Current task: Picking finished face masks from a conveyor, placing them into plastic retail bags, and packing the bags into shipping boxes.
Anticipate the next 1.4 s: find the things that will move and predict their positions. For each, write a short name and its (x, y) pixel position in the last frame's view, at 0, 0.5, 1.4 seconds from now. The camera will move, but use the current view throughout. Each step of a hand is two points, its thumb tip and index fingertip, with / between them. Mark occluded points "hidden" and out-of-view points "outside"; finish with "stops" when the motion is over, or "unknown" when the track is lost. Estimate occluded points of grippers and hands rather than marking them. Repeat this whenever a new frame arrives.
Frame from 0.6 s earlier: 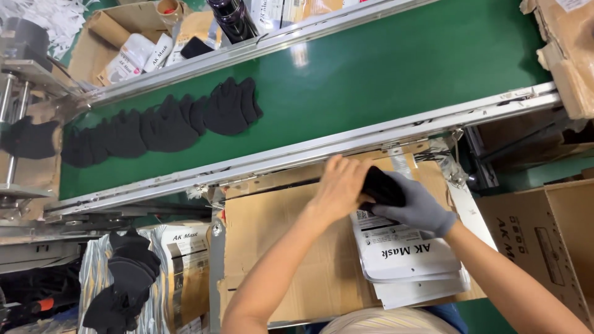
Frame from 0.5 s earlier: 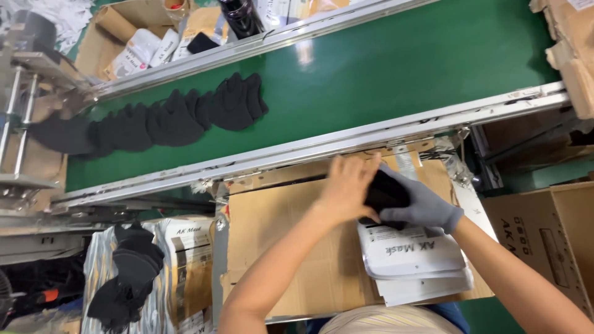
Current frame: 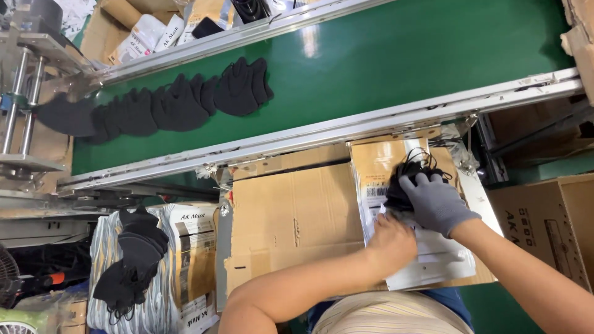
stack of black face masks: (410, 184) (437, 220) (438, 241)
white and orange plastic mask bag: (414, 227) (393, 176) (402, 247)
left hand: (399, 245)/(399, 220) (391, 202)/(394, 193) (428, 235)/(424, 210)
right hand: (410, 211)/(404, 179) (448, 222)/(438, 207) (425, 264)/(411, 248)

